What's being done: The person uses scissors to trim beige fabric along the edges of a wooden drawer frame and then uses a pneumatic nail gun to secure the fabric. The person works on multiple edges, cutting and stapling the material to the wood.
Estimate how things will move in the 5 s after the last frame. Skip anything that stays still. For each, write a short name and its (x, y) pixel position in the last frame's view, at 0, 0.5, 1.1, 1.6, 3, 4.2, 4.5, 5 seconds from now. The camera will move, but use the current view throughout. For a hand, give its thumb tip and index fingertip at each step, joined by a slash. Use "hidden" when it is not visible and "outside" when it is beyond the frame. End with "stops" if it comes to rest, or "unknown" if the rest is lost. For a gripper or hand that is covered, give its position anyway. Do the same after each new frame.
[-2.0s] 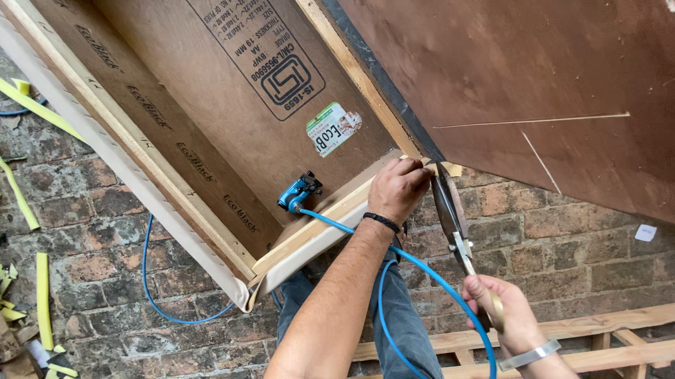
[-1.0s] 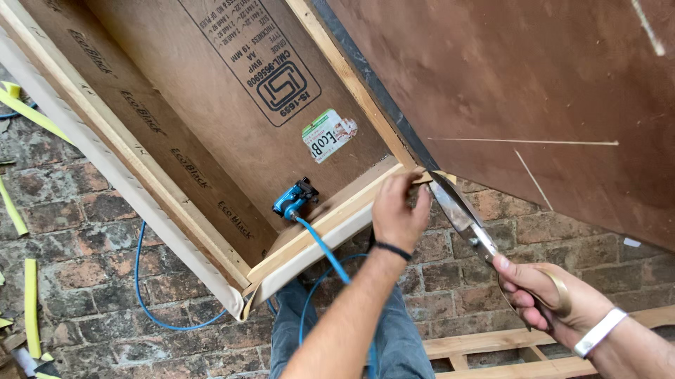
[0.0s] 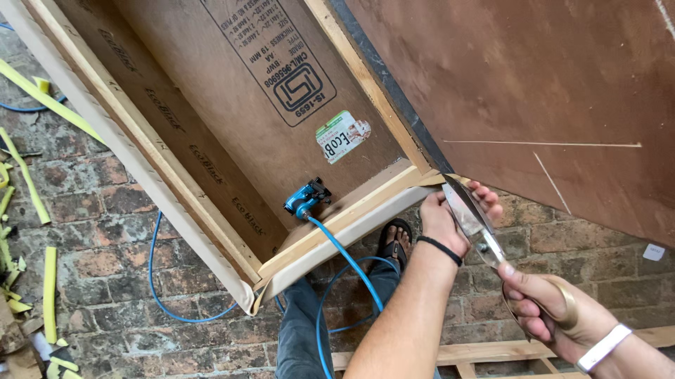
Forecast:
large brass-handled scissors: (487, 242) (484, 248) (480, 243) (472, 248) (225, 244) (232, 261) (286, 256) (289, 242)
blue pneumatic nail gun: (306, 199) (306, 199) (306, 199) (306, 199) (308, 199) (243, 213) stops
beige fabric edging: (343, 238) (341, 236) (339, 237) (332, 238) (335, 219) (335, 219) (321, 236) (323, 239)
left hand: (449, 192)/(473, 190) (452, 181)/(464, 191) (450, 182)/(464, 186) (427, 188)/(457, 191) (230, 234)/(213, 247) (226, 259)/(213, 245) (230, 289)/(229, 288) (247, 283)/(249, 288)
right hand: (505, 265)/(522, 295) (499, 270)/(521, 300) (503, 264)/(519, 295) (483, 289)/(507, 317) (315, 220)/(317, 201) (272, 310)/(279, 298) (312, 287)/(326, 263) (305, 261)/(319, 222)

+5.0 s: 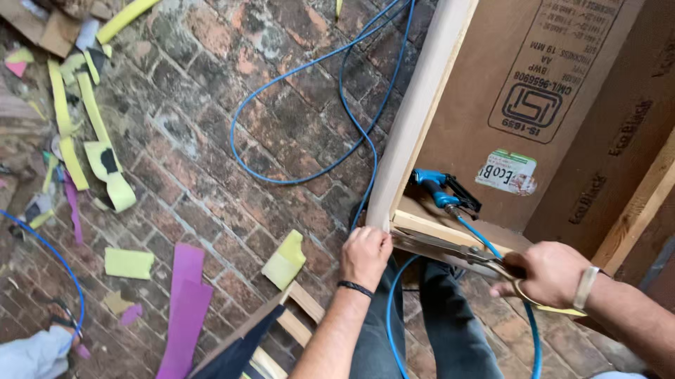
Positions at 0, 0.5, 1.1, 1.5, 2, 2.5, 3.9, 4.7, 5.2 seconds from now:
large brass-handled scissors: (469, 255) (462, 243) (466, 236) (468, 236) (467, 231) (469, 234) (455, 239) (463, 240) (462, 182)
beige fabric edging: (448, 258) (463, 256) (471, 255) (480, 255) (479, 251) (482, 253) (468, 237) (473, 241) (456, 246)
left hand: (388, 231)/(383, 234) (388, 233)/(384, 234) (389, 228)/(387, 224) (459, 210)/(442, 225) (457, 208)/(445, 222) (456, 208)/(444, 221) (383, 217)/(380, 216) (381, 218)/(379, 216) (371, 180)/(365, 165)
right hand: (490, 292)/(513, 273) (487, 272)/(507, 261) (491, 265)/(510, 252) (491, 265)/(510, 253) (487, 268)/(512, 254) (489, 265)/(510, 254) (480, 278)/(508, 280) (486, 280)/(517, 279) (458, 202)/(462, 219)

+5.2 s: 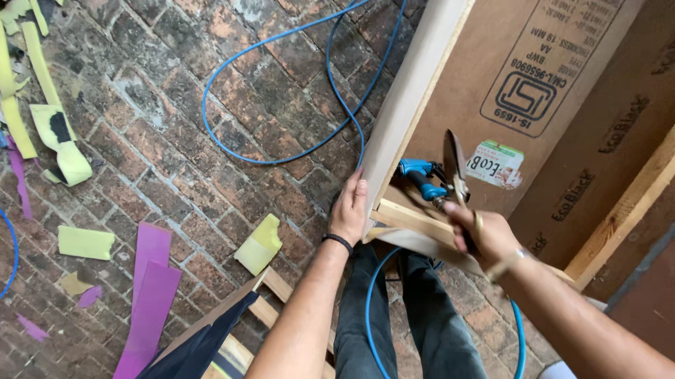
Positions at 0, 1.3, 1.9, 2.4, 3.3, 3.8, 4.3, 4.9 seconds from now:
large brass-handled scissors: (460, 189) (431, 103) stops
blue pneumatic nail gun: (425, 179) (425, 179) (424, 166) (445, 179) (426, 235) (434, 234) (430, 236) (472, 155)
beige fabric edging: (443, 253) (406, 228) (434, 240) (443, 248) (481, 264) (487, 263) (487, 269) (461, 245)
left hand: (361, 179)/(356, 161) (362, 184)/(355, 162) (363, 201)/(347, 171) (363, 207)/(349, 178) (366, 207)/(351, 175) (369, 210)/(356, 175) (365, 214)/(357, 178) (353, 218)/(356, 206)
right hand: (450, 208)/(453, 226) (368, 193)/(370, 197) (410, 195)/(428, 170) (425, 186)/(450, 180) (418, 235)/(400, 231) (423, 233)/(404, 231) (419, 232)/(401, 235) (466, 180)/(470, 151)

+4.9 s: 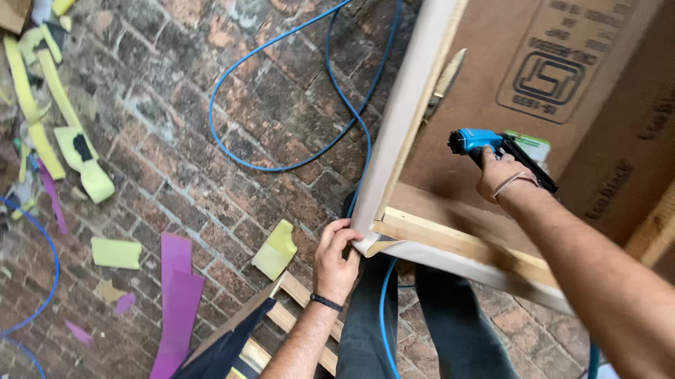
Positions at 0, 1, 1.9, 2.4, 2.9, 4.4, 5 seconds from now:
blue pneumatic nail gun: (494, 154) (440, 177) (440, 177) (440, 177) (440, 177) (440, 177) (474, 156)
left hand: (357, 245)/(359, 233) (356, 236)/(365, 229) (358, 240)/(361, 240) (361, 238)/(355, 227) (367, 242)/(364, 236) (379, 215)/(351, 199) (382, 211)/(365, 187)
right hand: (488, 181)/(492, 146) (376, 257)/(385, 242) (364, 268)/(372, 245) (371, 243)/(380, 242) (377, 242)/(384, 242) (382, 216)/(384, 220) (461, 162)/(485, 140)

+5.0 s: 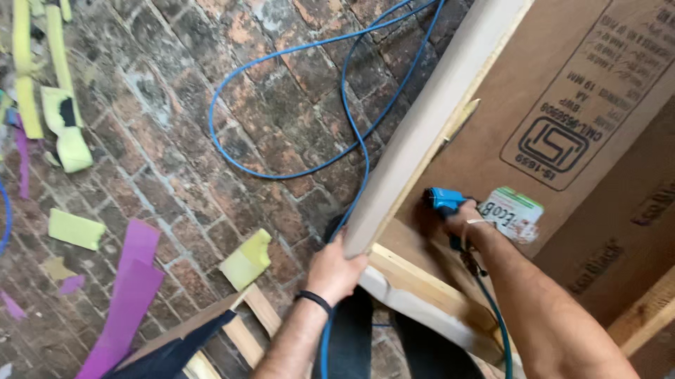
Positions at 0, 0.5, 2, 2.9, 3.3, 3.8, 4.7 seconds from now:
blue pneumatic nail gun: (456, 214) (428, 289) (401, 289) (432, 296) (472, 303) (504, 320) (448, 302)
beige fabric edging: (448, 324) (380, 284) (456, 350) (527, 357) (404, 283) (405, 274) (479, 333)
left hand: (365, 250)/(351, 223) (350, 248)/(341, 225) (344, 278)/(335, 242) (387, 267)/(418, 252) (416, 291)/(383, 280) (410, 270)/(390, 267) (368, 277)/(426, 274)
right hand: (440, 215)/(464, 199) (424, 277)/(435, 280) (406, 285)/(395, 286) (414, 304)/(432, 275) (441, 295)/(448, 272) (472, 281)/(472, 288) (437, 278)/(422, 281)

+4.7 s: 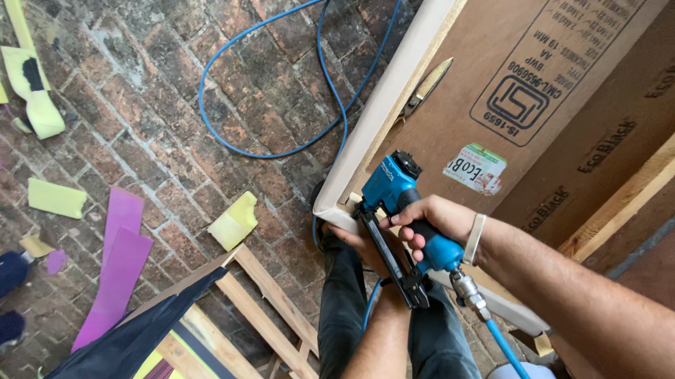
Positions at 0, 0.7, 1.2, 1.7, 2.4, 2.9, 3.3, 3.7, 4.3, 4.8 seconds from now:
blue pneumatic nail gun: (404, 219) (452, 220) (449, 246) (415, 238) (436, 243) (419, 254) (418, 254) (439, 267) (450, 273) (454, 264)
beige fabric edging: (438, 276) (406, 259) (366, 234) (354, 229) (380, 258) (364, 250) (363, 251) (378, 258) (386, 263) (392, 264)
left hand: (334, 228)/(390, 222) (349, 239)/(365, 219) (368, 230)/(333, 230) (336, 235)/(355, 221) (383, 247)/(343, 238) (341, 251)/(403, 258) (344, 255)/(407, 258) (356, 257)/(395, 241) (427, 284)/(365, 259) (421, 284)/(366, 258)
right hand: (399, 222)/(385, 228) (449, 214)/(429, 217) (449, 247)/(425, 245) (413, 244)/(395, 247) (434, 244)/(411, 245) (418, 263)/(400, 264) (419, 254)/(402, 259) (437, 270)/(416, 272) (448, 274)/(427, 277) (453, 266)/(430, 267)

